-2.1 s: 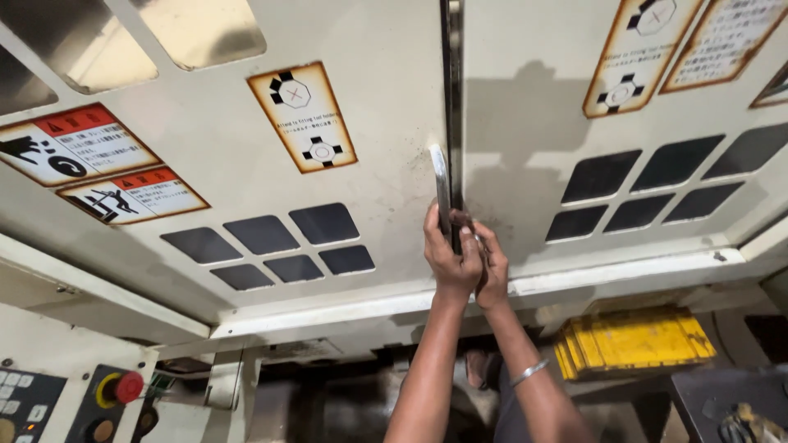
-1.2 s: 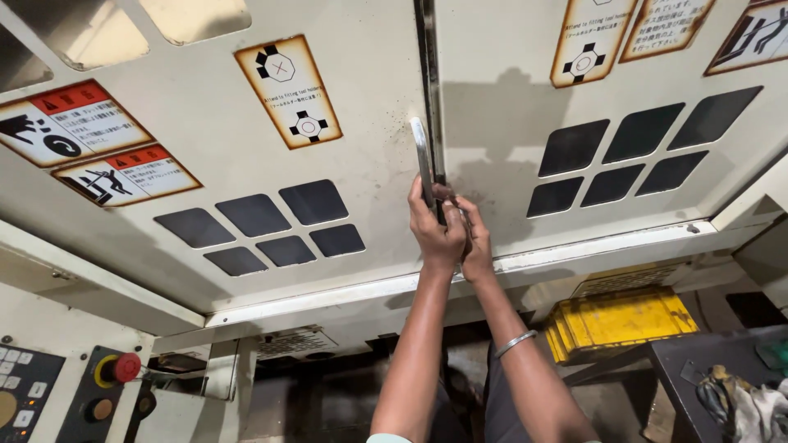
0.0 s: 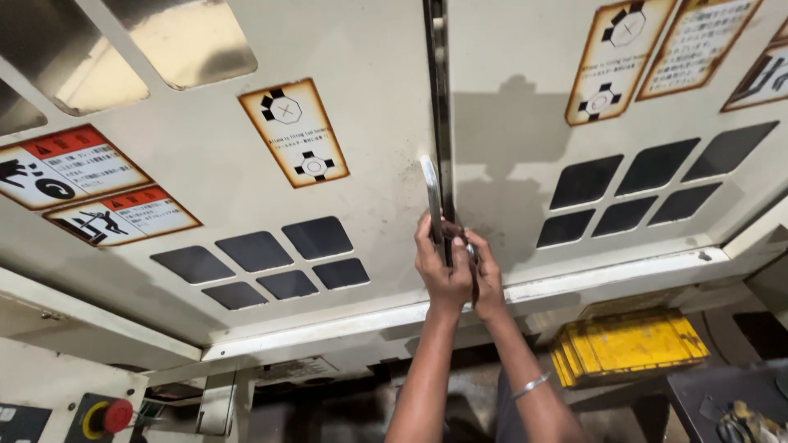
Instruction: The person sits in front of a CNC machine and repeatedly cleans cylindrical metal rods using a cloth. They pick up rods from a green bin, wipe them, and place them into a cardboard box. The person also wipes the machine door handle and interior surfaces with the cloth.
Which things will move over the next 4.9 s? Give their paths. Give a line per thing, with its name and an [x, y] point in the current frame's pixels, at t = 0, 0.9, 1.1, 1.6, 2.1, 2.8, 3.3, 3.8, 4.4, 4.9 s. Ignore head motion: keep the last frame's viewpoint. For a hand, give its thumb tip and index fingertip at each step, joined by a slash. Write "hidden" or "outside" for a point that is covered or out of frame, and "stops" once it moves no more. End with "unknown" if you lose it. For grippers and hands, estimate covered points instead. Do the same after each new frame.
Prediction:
small shiny metal ring part: hidden hidden hidden hidden hidden [475, 257] [477, 257] [488, 256] stops
left hand: [454, 237]/[435, 212] [457, 237]/[438, 213] [459, 233]/[440, 211] [464, 237]/[441, 211] [462, 242]/[433, 217] [459, 246]/[438, 217] [456, 245]/[440, 219] [452, 240]/[441, 221] [460, 244]/[442, 220] [463, 270]/[443, 222]
right hand: [464, 257]/[462, 232] [465, 256]/[462, 235] [460, 257]/[461, 234] [465, 255]/[462, 234] [464, 257]/[462, 237] [460, 265]/[466, 238] [464, 267]/[469, 237] [471, 265]/[480, 237] stops

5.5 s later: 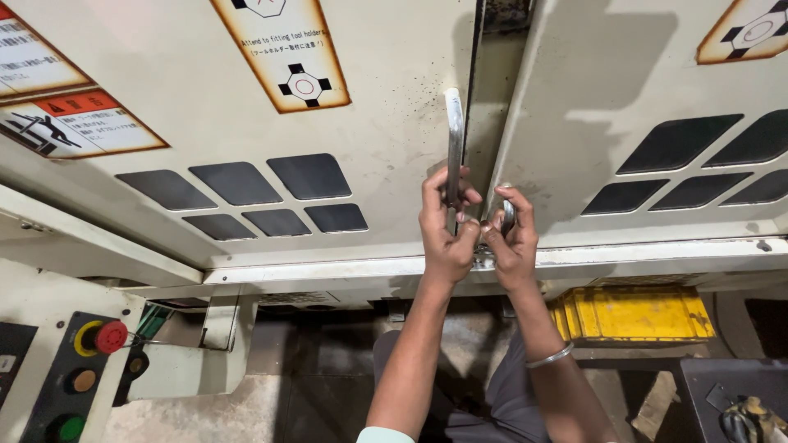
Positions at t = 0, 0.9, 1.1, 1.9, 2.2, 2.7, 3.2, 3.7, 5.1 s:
left hand: [470, 220]/[461, 171] [472, 209]/[457, 168] [472, 209]/[456, 168] [472, 210]/[457, 169] [471, 207]/[456, 167] [474, 205]/[435, 159] [476, 204]/[430, 155] [475, 204]/[412, 158] [476, 206]/[429, 158]

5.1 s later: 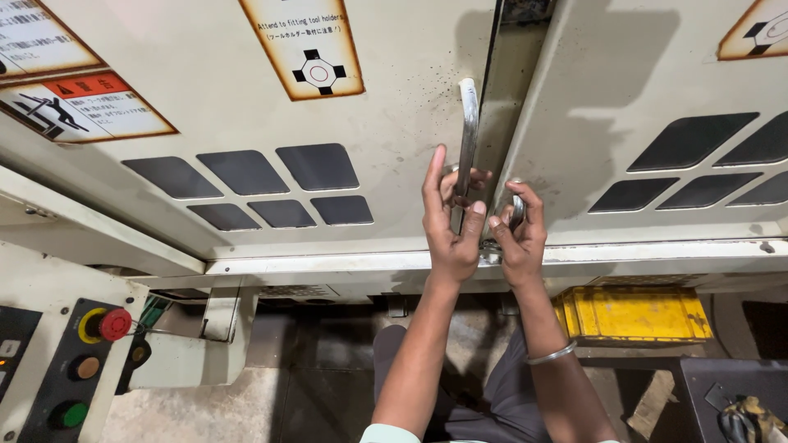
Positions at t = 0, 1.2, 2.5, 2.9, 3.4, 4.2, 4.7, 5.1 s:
left hand: [482, 200]/[435, 151] [473, 185]/[434, 137] [481, 204]/[452, 177] [481, 202]/[456, 164] [455, 201]/[426, 154] [450, 197]/[421, 156] [452, 200]/[426, 156] [451, 207]/[446, 159]

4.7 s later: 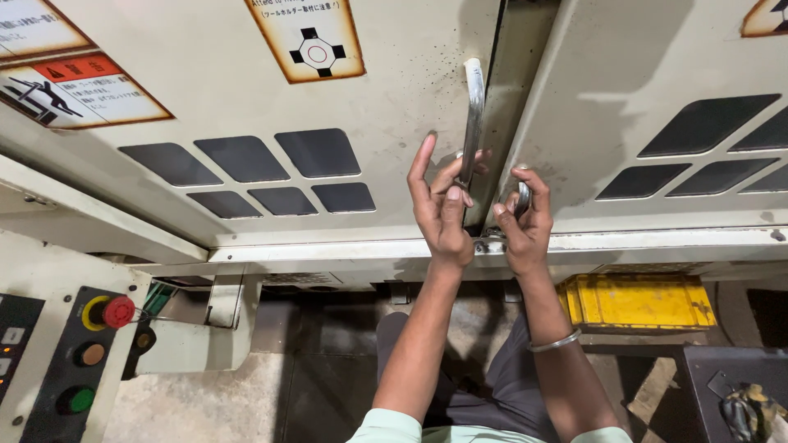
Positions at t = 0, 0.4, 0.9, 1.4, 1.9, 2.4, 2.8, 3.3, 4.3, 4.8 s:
left hand: [454, 185]/[428, 140] [453, 192]/[449, 143] [445, 183]/[440, 140] [446, 182]/[440, 141] [449, 180]/[439, 140] [452, 177]/[436, 136] stops

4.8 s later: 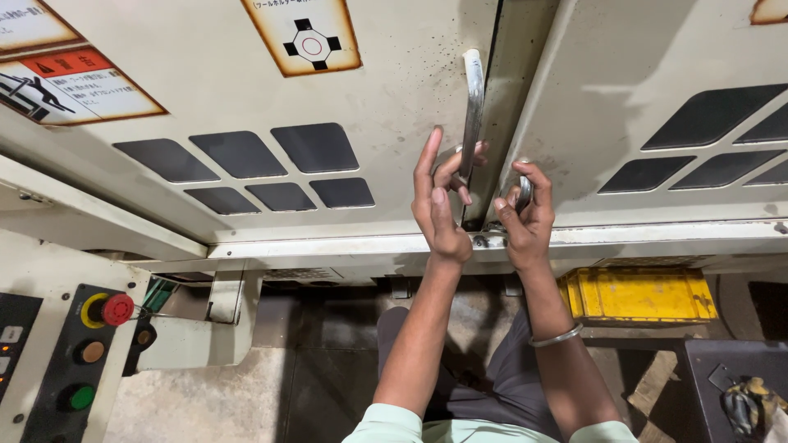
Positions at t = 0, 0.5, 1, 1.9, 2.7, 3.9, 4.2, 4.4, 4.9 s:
left hand: [438, 184]/[432, 131] [446, 171]/[439, 130] [462, 181]/[445, 139] [468, 176]/[444, 143] [469, 182]/[445, 144] [471, 182]/[457, 167] [453, 182]/[442, 147] stops

